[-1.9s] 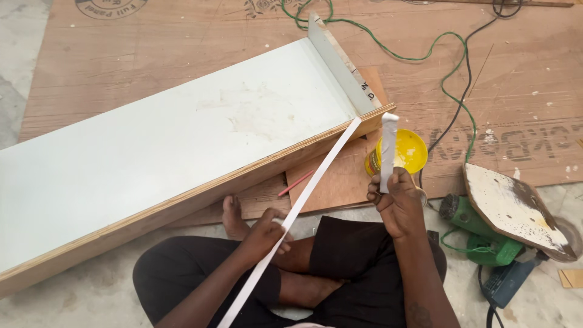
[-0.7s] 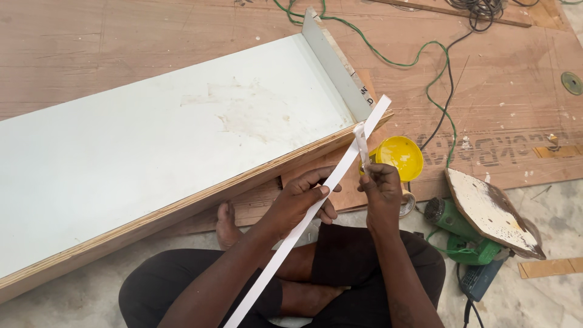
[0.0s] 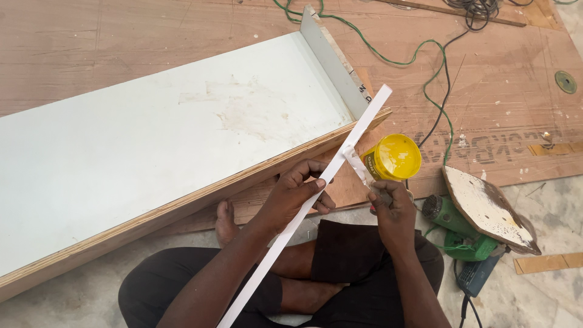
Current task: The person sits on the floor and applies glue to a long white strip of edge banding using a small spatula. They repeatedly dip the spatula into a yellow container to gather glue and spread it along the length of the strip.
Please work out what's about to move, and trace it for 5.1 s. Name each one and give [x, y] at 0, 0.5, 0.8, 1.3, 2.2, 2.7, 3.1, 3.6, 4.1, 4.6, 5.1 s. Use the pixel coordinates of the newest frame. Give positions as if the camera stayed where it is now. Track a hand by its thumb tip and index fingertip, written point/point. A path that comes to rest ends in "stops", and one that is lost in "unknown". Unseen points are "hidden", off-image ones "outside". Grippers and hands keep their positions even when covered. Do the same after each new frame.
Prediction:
small white glue spatula: [360, 169] [378, 173] [403, 151] [386, 147] [415, 150] [421, 134] [436, 122] [423, 131] [425, 119] [423, 126] [440, 120]
left hand: [323, 180]/[330, 171] [322, 182]/[330, 167] [323, 184]/[331, 166] [326, 187]/[335, 170] [323, 191]/[334, 170] stops
right hand: [370, 193]/[375, 185] [398, 206]/[401, 195] [412, 175]/[405, 170] [394, 164]/[388, 162] [432, 183]/[433, 176] [437, 159]/[443, 155] [453, 152]/[459, 148] [441, 158]/[449, 152] [444, 148]/[451, 143] [441, 155]/[450, 150] [454, 154]/[462, 149]

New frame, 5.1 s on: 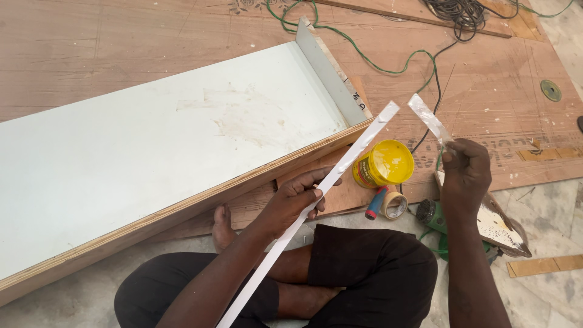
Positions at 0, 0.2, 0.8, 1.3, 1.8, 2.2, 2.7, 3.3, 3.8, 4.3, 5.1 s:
small white glue spatula: [431, 120] [416, 126] [419, 131] [398, 152] [395, 147] [386, 138] [403, 136] [374, 147] [375, 165] [370, 155] [366, 157]
right hand: [444, 153]/[452, 148] [432, 154]/[442, 148] [431, 166]/[438, 159] [410, 186]/[410, 176] [408, 179]/[407, 169] [405, 169]/[406, 158] [420, 167]/[422, 155] [390, 176]/[390, 165] [389, 192]/[393, 181] [394, 179]/[393, 168] [389, 188]/[388, 175]

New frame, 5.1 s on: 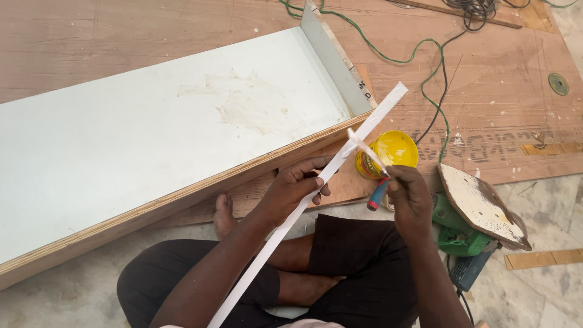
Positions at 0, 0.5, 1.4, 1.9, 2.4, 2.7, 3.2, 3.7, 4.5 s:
small white glue spatula: [369, 152] [363, 163] [361, 156] [395, 128] [380, 154] [368, 151] [355, 171] [362, 157] [346, 175]
left hand: [322, 182]/[334, 161] [318, 180]/[330, 159] [320, 179]/[332, 161] [321, 177]/[331, 164] [318, 183]/[334, 166] [321, 178]/[336, 168] [313, 184]/[331, 176] [313, 182]/[330, 170] [306, 177]/[322, 169]
right hand: [391, 184]/[391, 171] [370, 190]/[377, 177] [388, 184]/[385, 172] [413, 165]/[414, 152] [389, 185]/[391, 171] [367, 186]/[375, 171] [359, 206]/[364, 189] [375, 191]/[378, 178] [355, 205]/[361, 192]

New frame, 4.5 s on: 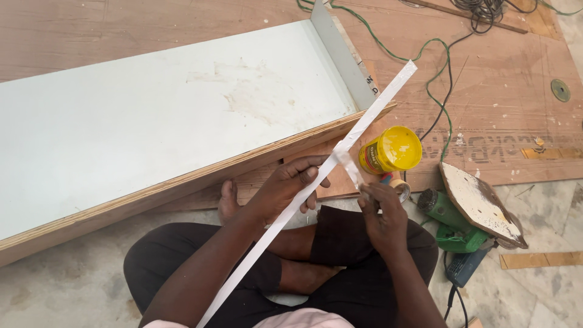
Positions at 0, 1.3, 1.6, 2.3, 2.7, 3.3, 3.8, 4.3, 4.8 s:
long white edge banding strip: [302, 196] [304, 194] [309, 191] [308, 190] [309, 188] [307, 187] [307, 187] [308, 185] [315, 180]
small white glue spatula: [352, 169] [356, 171] [376, 155] [374, 156] [359, 166] [369, 155] [363, 158] [365, 168] [369, 169]
right hand: [359, 199]/[366, 187] [367, 203]/[372, 190] [385, 193]/[391, 179] [384, 192]/[391, 179] [373, 200]/[377, 184] [383, 190]/[387, 176] [375, 189]/[380, 177] [382, 199]/[387, 189] [387, 190]/[378, 184]

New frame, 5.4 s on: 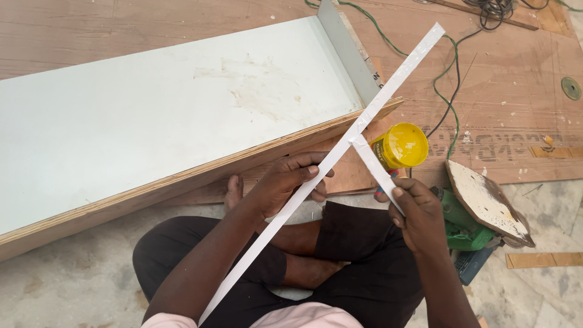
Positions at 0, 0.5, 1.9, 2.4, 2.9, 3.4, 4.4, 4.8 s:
small white glue spatula: [376, 169] [388, 140] [370, 134] [363, 154] [383, 160] [377, 161] [369, 144] [350, 155]
right hand: [399, 191]/[389, 184] [403, 177]/[404, 161] [379, 170]/[384, 155] [380, 184]/[378, 169] [398, 183]/[391, 171] [396, 181]/[390, 170] [389, 176]/[387, 162] [382, 184]/[376, 168]

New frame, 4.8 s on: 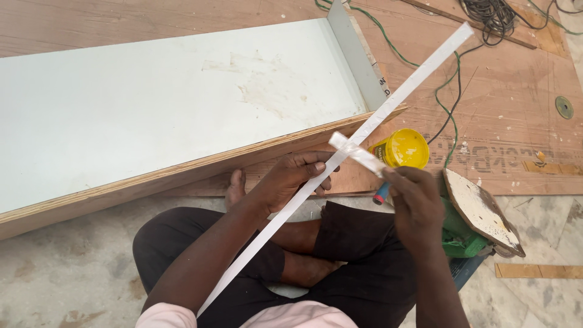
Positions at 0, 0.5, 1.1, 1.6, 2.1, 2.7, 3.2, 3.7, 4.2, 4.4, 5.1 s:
long white edge banding strip: [325, 171] [318, 179] [324, 174] [322, 168] [321, 168] [313, 188] [316, 186] [322, 177] [320, 180] [319, 180] [311, 192]
small white glue spatula: [361, 157] [357, 158] [414, 121] [420, 156] [342, 179] [349, 176] [453, 147] [399, 149] [420, 160] [426, 167] [380, 148]
left hand: [322, 164]/[334, 164] [322, 163]/[335, 163] [321, 165]/[334, 163] [328, 150]/[335, 152] [346, 133]/[347, 135] [316, 171]/[317, 180] [304, 198]/[309, 204] [303, 199]/[309, 203] [304, 200]/[310, 196] stops
right hand: [391, 187]/[387, 171] [383, 187]/[380, 172] [436, 156]/[435, 142] [407, 187]/[396, 168] [331, 192]/[320, 191] [341, 188]/[325, 184] [446, 171]/[451, 168] [408, 143]/[407, 141] [440, 170]/[442, 170] [442, 180]/[440, 181] [399, 169]/[399, 161]

